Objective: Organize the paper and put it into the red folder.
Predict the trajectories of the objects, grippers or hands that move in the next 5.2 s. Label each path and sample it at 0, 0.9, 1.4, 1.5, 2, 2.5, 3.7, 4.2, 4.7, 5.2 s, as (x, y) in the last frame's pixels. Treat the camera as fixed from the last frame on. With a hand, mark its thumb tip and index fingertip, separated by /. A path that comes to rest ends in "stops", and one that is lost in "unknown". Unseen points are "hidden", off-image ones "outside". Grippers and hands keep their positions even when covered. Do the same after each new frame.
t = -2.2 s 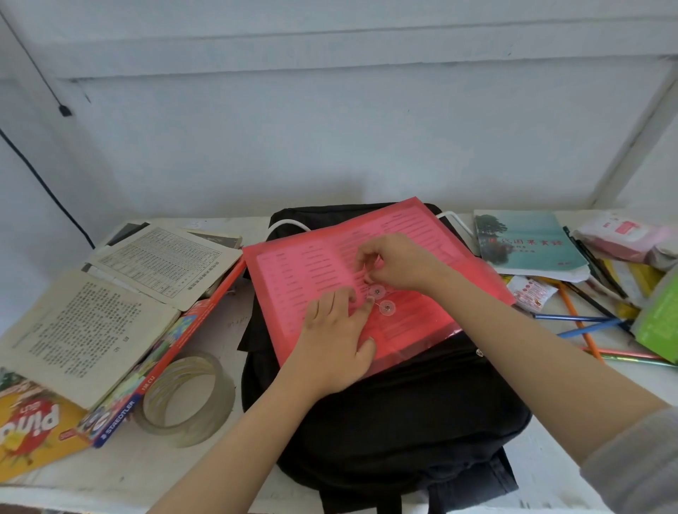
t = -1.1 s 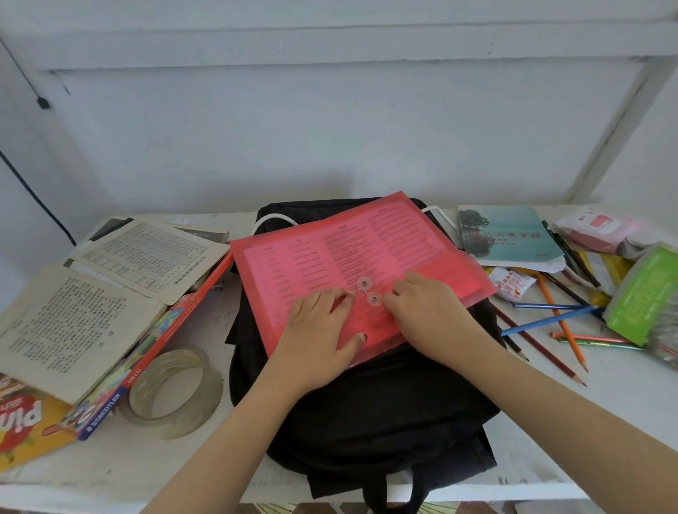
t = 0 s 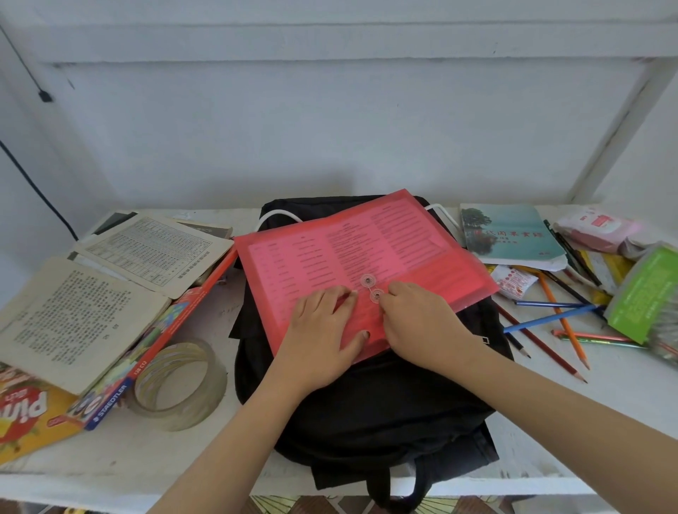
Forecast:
left hand: (368, 330)/(358, 283) (368, 330)/(362, 287) (366, 328)/(360, 284) (367, 328)/(361, 284) (365, 328)/(362, 283) (366, 328)/(361, 284) (368, 326)/(338, 265) (368, 326)/(339, 267) (368, 326)/(341, 268) (367, 330)/(350, 284)
right hand: (385, 314)/(384, 311) (367, 270)/(362, 268) (392, 278)/(385, 280) (399, 279)/(394, 284) (409, 315)/(411, 318) (413, 320)/(411, 323) (359, 272)/(361, 269) (385, 277)/(381, 279) (360, 282)/(363, 280) (376, 254)/(374, 247)

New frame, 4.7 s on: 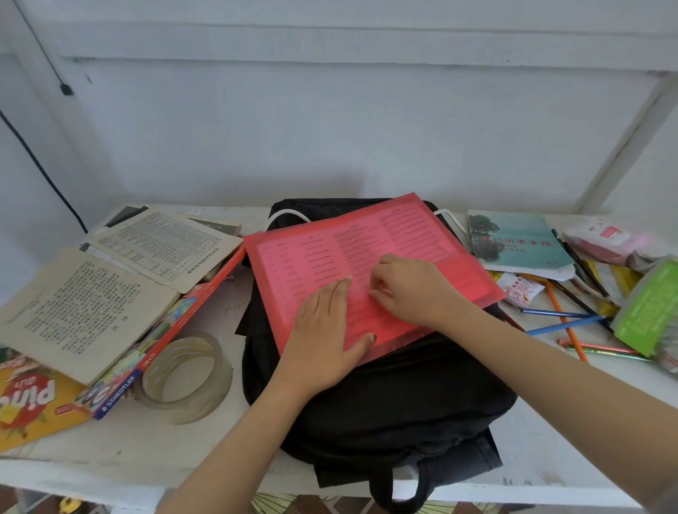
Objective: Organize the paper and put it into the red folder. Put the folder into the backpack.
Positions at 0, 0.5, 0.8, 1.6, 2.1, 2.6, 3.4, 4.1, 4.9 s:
red string-tie folder: (369, 277) (369, 278) (367, 277) (409, 286) (498, 337) (522, 356) (601, 416) (589, 448) (559, 454)
black backpack: (379, 373) (379, 373) (379, 373) (379, 373) (379, 373) (396, 392) (368, 374) (329, 343) (316, 332)
left hand: (375, 328)/(350, 269) (374, 331)/(358, 285) (372, 333)/(359, 290) (348, 331)/(352, 284) (398, 450)/(401, 403) (394, 437)/(409, 417) (374, 332)/(386, 295) (373, 358)/(400, 314) (340, 363)/(369, 296)
right hand: (368, 284)/(371, 282) (384, 257)/(383, 249) (439, 266)/(439, 227) (503, 299)/(481, 256) (555, 414)/(583, 368) (594, 463)/(619, 396) outside outside outside

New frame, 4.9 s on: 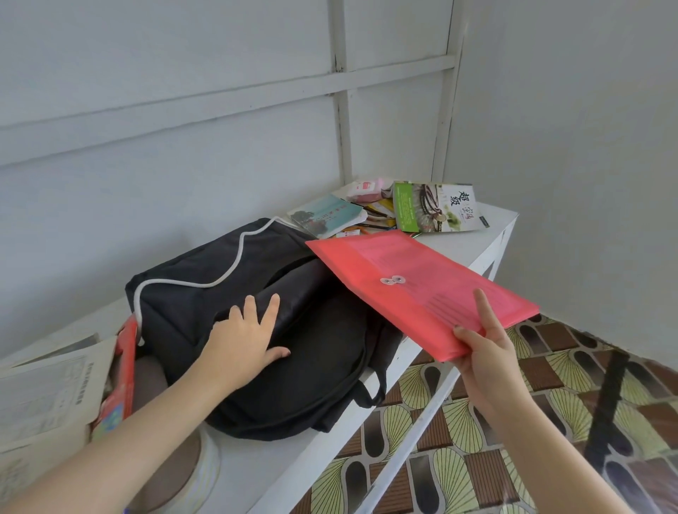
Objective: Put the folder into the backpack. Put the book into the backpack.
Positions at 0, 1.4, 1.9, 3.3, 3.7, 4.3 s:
red string-tie folder: (417, 284) (411, 317) (352, 319) (319, 360) stops
black backpack: (265, 323) (254, 310) (243, 319) (270, 334) (292, 310) (317, 286)
left hand: (288, 348)/(275, 289) (268, 292)/(280, 251) (267, 298)/(282, 250) (305, 282)/(305, 265) (337, 244)/(333, 229) (335, 258)/(324, 251)
right hand: (451, 328)/(471, 286) (483, 346)/(482, 288) (408, 337)/(413, 294) (396, 307)/(385, 303) (412, 245)/(402, 244) (358, 211)/(367, 210)

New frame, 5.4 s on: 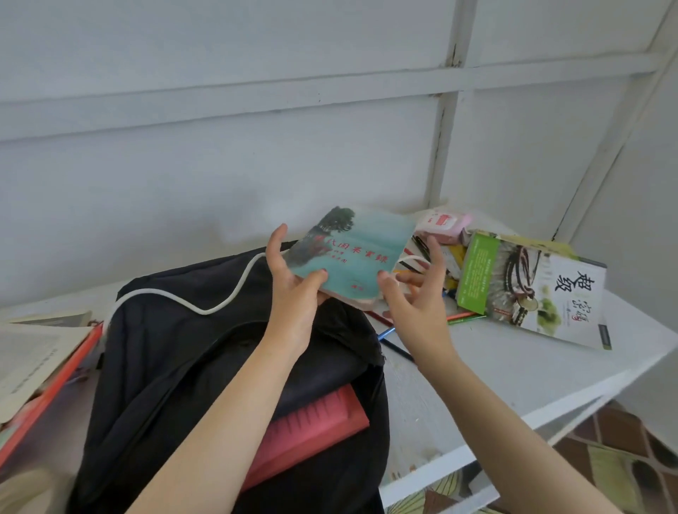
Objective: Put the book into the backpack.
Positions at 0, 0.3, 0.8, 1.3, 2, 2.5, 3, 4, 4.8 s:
black backpack: (228, 387) (228, 387) (228, 387) (206, 430) (208, 423) (199, 423) (167, 433) (171, 423) (213, 420)
teal book with tree cover: (352, 252) (362, 286) (355, 336) (390, 376) (343, 466) (337, 493) outside (248, 334) (260, 350)
left hand: (324, 274)/(291, 221) (289, 268)/(276, 202) (292, 285)/(293, 219) (270, 432)/(281, 334) (231, 388)/(236, 336) (222, 443)/(259, 374) (216, 360)/(241, 320) (175, 270)/(217, 241) (218, 327)/(249, 277)
right hand: (385, 272)/(429, 231) (459, 233)/(467, 191) (433, 339)/(424, 273) (462, 409)/(459, 364) outside/(435, 458) outside/(440, 490) outside/(377, 495) (255, 350)/(289, 317) (283, 381)/(295, 363)

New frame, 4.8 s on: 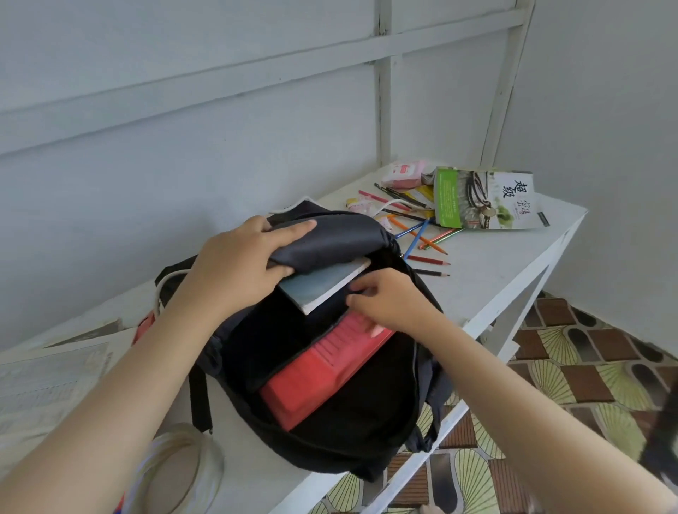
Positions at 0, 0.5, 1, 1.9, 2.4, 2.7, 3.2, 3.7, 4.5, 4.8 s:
black backpack: (312, 334) (311, 312) (344, 273) (344, 273) (344, 273) (344, 273) (344, 273) (315, 331) (300, 333) (297, 331)
green and white book: (487, 199) (487, 199) (486, 200) (497, 157) (478, 172) (458, 184) (434, 235) (438, 269) (433, 327) (429, 348)
left hand: (294, 263)/(313, 214) (418, 232)/(415, 209) (410, 233)/(394, 229) (430, 184)/(424, 133) (434, 147)/(437, 115) (417, 156)/(425, 144) (431, 218)/(423, 182) (331, 312)/(367, 305) (278, 302)/(298, 270) (313, 338)/(313, 294)
right hand: (351, 295)/(349, 286) (506, 254)/(492, 252) (516, 189)/(518, 161) (528, 129)/(527, 100) (537, 128)/(547, 93) (511, 183)/(501, 152) (474, 252)/(457, 229) (486, 295)/(473, 269) (493, 356)/(482, 319) (488, 375)/(478, 337)

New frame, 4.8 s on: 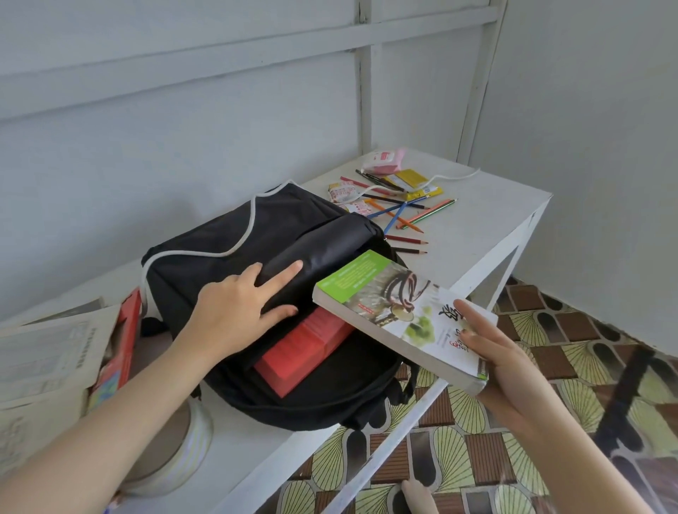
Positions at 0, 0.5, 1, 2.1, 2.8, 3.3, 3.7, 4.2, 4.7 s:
black backpack: (281, 302) (276, 307) (287, 305) (293, 289) (297, 294) (271, 297) stops
green and white book: (405, 313) (388, 324) (332, 279) (301, 253) (308, 253) hidden hidden hidden hidden
open book with yellowed pages: (48, 382) (48, 382) (48, 382) (48, 382) (48, 382) (48, 382) (48, 382) outside outside
left hand: (296, 306)/(296, 267) (272, 276)/(293, 229) (257, 238)/(274, 188) (256, 239)/(276, 186) (255, 247)/(268, 197) (178, 324)/(172, 293) outside outside outside
right hand: (457, 334)/(449, 301) (443, 334)/(432, 300) (383, 278)/(369, 255) (318, 254)/(327, 226) (312, 278)/(323, 253) (184, 347)/(204, 368) (47, 362)/(64, 350) (62, 348)/(68, 305) (62, 327)/(98, 290)

